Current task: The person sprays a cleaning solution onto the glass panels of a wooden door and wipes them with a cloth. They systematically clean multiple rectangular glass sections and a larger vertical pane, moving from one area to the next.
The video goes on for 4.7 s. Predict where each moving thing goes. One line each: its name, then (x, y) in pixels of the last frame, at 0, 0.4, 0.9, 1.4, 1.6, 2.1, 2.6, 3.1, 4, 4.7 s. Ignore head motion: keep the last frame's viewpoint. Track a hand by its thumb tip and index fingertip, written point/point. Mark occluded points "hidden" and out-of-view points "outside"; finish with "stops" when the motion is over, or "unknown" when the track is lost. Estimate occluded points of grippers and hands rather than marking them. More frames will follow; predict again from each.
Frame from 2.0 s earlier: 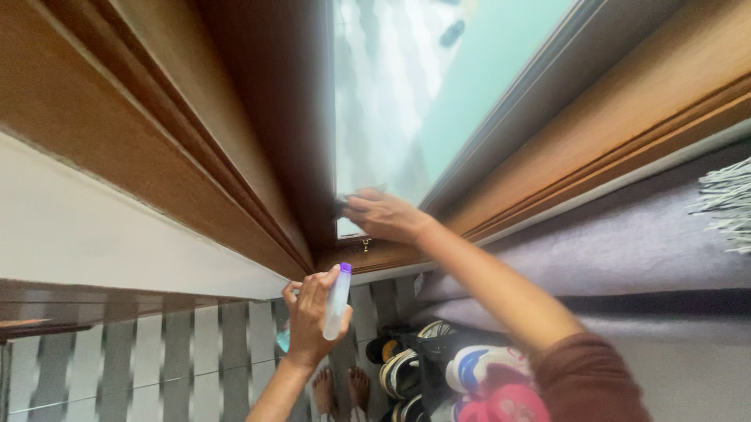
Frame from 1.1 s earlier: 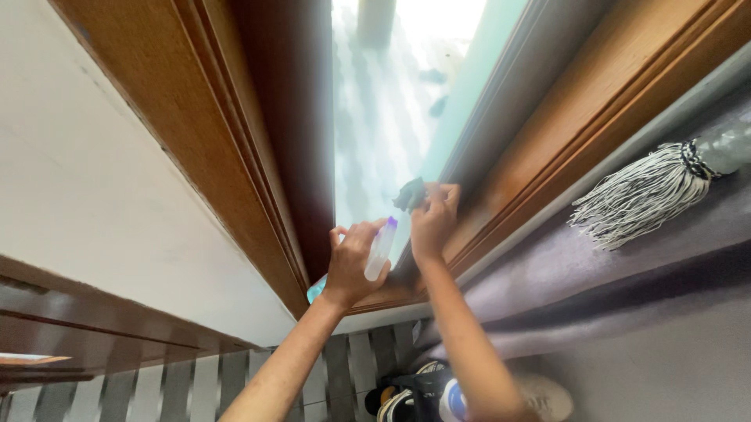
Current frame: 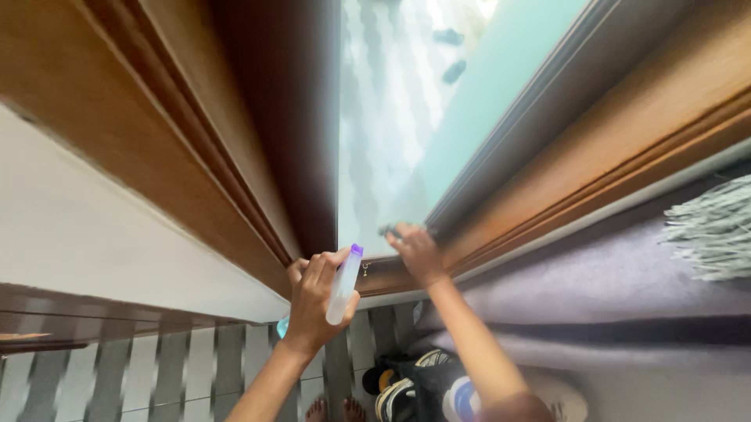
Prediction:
spray bottle with purple nozzle: (339, 299) (325, 313) (307, 343) (304, 342) (304, 345) (292, 351) (294, 352) (281, 354) (293, 343) (352, 301)
small dark cleaning cloth: (391, 232) (377, 214) (339, 266) (370, 258) (364, 262) (356, 261) (327, 264) (323, 256) (356, 245) (470, 79)
left hand: (350, 292)/(347, 250) (336, 309)/(331, 267) (318, 337)/(312, 297) (314, 339)/(309, 301) (312, 340)/(309, 303) (305, 346)/(301, 309) (304, 347)/(301, 310) (290, 347)/(287, 309) (303, 335)/(299, 296) (366, 297)/(365, 253)
right hand: (403, 241)/(389, 234) (396, 228)/(376, 222) (349, 277)/(337, 270) (378, 271)/(370, 264) (371, 276)/(365, 269) (361, 274)/(358, 270) (345, 280)/(342, 275) (343, 277)/(341, 269) (368, 259)/(365, 249) (482, 110)/(463, 94)

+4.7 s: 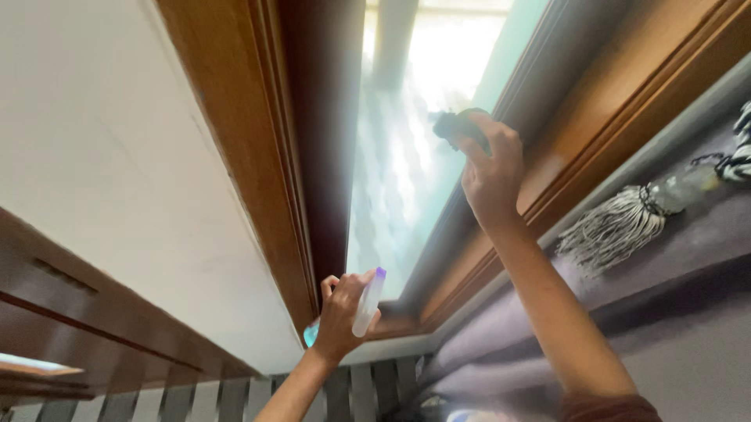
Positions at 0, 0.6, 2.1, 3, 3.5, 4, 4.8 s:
spray bottle with purple nozzle: (363, 314) (377, 319) (323, 322) (284, 269) (278, 287) (298, 280) (283, 259)
small dark cleaning cloth: (458, 128) (409, 267) (380, 245) (365, 188) outside (399, 32) outside
left hand: (375, 312)/(375, 271) (387, 316)/(382, 271) (333, 316)/(334, 278) (304, 252)/(293, 189) (294, 262)/(288, 205) (312, 257)/(305, 197) (297, 241)/(283, 186)
right hand: (469, 151)/(451, 139) (425, 269)/(405, 259) (398, 254)/(380, 246) (354, 195)/(349, 188) outside (399, 54)/(384, 31) (428, 11)/outside

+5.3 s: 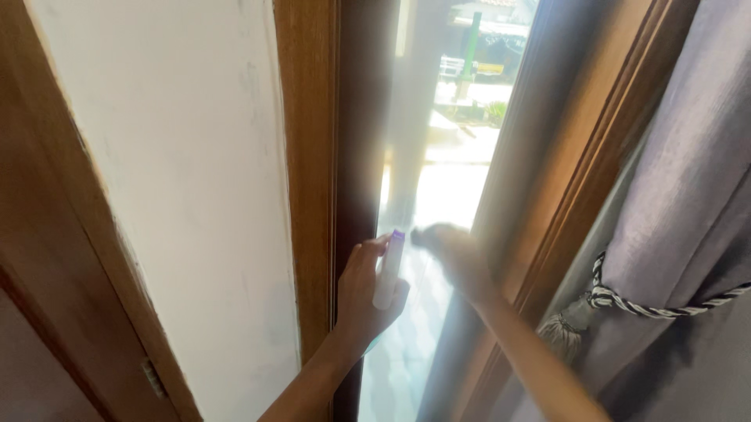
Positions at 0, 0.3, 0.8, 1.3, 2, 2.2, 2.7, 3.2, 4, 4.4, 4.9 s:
spray bottle with purple nozzle: (384, 287) (395, 253) (385, 246) (377, 254) (376, 251) (380, 246) (359, 255) (353, 268) (351, 267) (348, 277) (348, 287)
small dark cleaning cloth: (428, 237) (485, 34) (423, 152) (415, 94) (418, 135) (484, 26) (435, 192) outside (415, 53) (455, 62) (402, 197)
left hand: (390, 271)/(392, 238) (398, 236)/(400, 203) (395, 231)/(390, 198) (383, 241)/(380, 207) (379, 239)/(382, 203) (386, 237)/(382, 202) (363, 245)/(360, 209) (361, 257)/(355, 220) (363, 260)/(352, 220) (359, 270)/(351, 230) (360, 282)/(354, 237)
right hand: (438, 221)/(428, 215) (491, 57)/(469, 34) (426, 159)/(405, 151) (411, 89)/(400, 83) (416, 135)/(409, 137) (480, 62)/(461, 56) (435, 197)/(441, 184) outside (421, 76)/(418, 66) (446, 79)/(455, 70) (407, 207)/(390, 193)

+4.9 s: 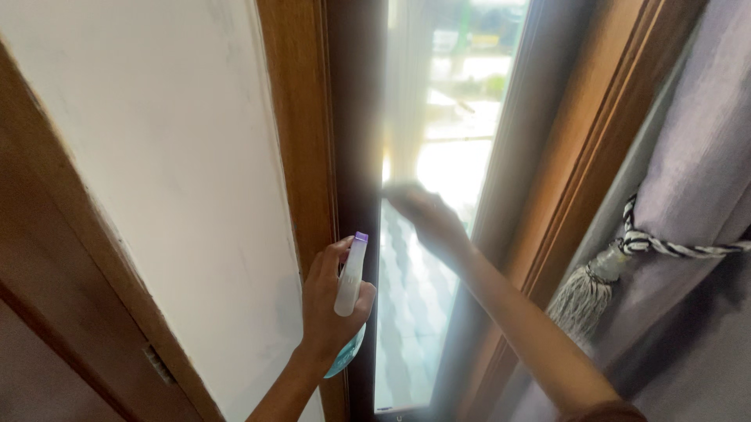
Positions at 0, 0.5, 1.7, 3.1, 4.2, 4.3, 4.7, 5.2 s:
spray bottle with purple nozzle: (346, 294) (364, 315) (416, 377) (431, 405) (433, 421) outside outside outside
small dark cleaning cloth: (399, 193) (466, 71) (459, 323) (447, 272) (456, 353) (458, 350) (484, 261) (458, 368)
left hand: (359, 287)/(350, 241) (376, 308)/(369, 263) (424, 369)/(420, 330) (437, 399)/(429, 361) (437, 415)/(432, 379) (439, 416)/(434, 381) outside/(438, 387) outside/(434, 395)
right hand: (405, 204)/(386, 190) (472, 97)/(453, 78) (451, 319)/(456, 320) (444, 277)/(438, 270) (464, 358)/(450, 351) (469, 355)/(452, 347) (487, 274)/(480, 268) (469, 375)/(451, 368)

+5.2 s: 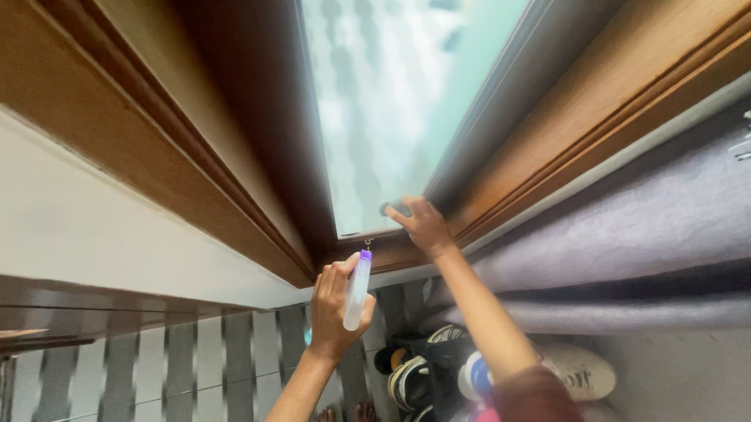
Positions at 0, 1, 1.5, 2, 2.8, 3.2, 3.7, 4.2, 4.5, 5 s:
spray bottle with purple nozzle: (354, 305) (342, 298) (337, 295) (335, 299) (334, 302) (336, 305) (337, 305) (339, 306) stops
small dark cleaning cloth: (394, 209) (354, 206) (349, 211) (395, 197) (379, 218) (355, 207) (352, 213) (389, 217) (414, 188) (376, 206)
left hand: (360, 294)/(356, 256) (351, 281)/(338, 248) (345, 280)/(333, 249) (343, 282)/(330, 251) (342, 285)/(330, 253) (343, 290)/(332, 259) (343, 288)/(333, 259) (347, 288)/(336, 258) stops
right hand: (407, 215)/(386, 209) (364, 209)/(348, 205) (366, 217)/(352, 214) (403, 202)/(393, 199) (392, 223)/(378, 217) (376, 209)/(358, 203) (366, 218)/(350, 211) (402, 220)/(392, 218) (425, 193)/(406, 184) (396, 210)/(373, 205)

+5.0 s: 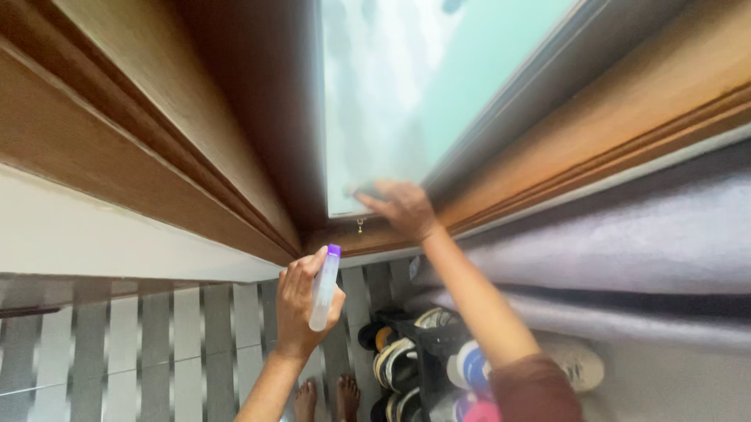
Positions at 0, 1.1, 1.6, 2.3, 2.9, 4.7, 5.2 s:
spray bottle with purple nozzle: (322, 302) (318, 312) (327, 299) (329, 292) (319, 224) hidden hidden
small dark cleaning cloth: (365, 193) (359, 191) (433, 107) (402, 165) outside hidden hidden
left hand: (331, 284)/(323, 248) (328, 293)/(320, 254) (339, 280)/(334, 238) (341, 278)/(340, 223) (334, 209)/(331, 144) unknown
right hand: (386, 199)/(361, 192) (382, 200)/(362, 195) (457, 120)/(428, 111) (424, 170)/(402, 158) (422, 8)/outside unknown

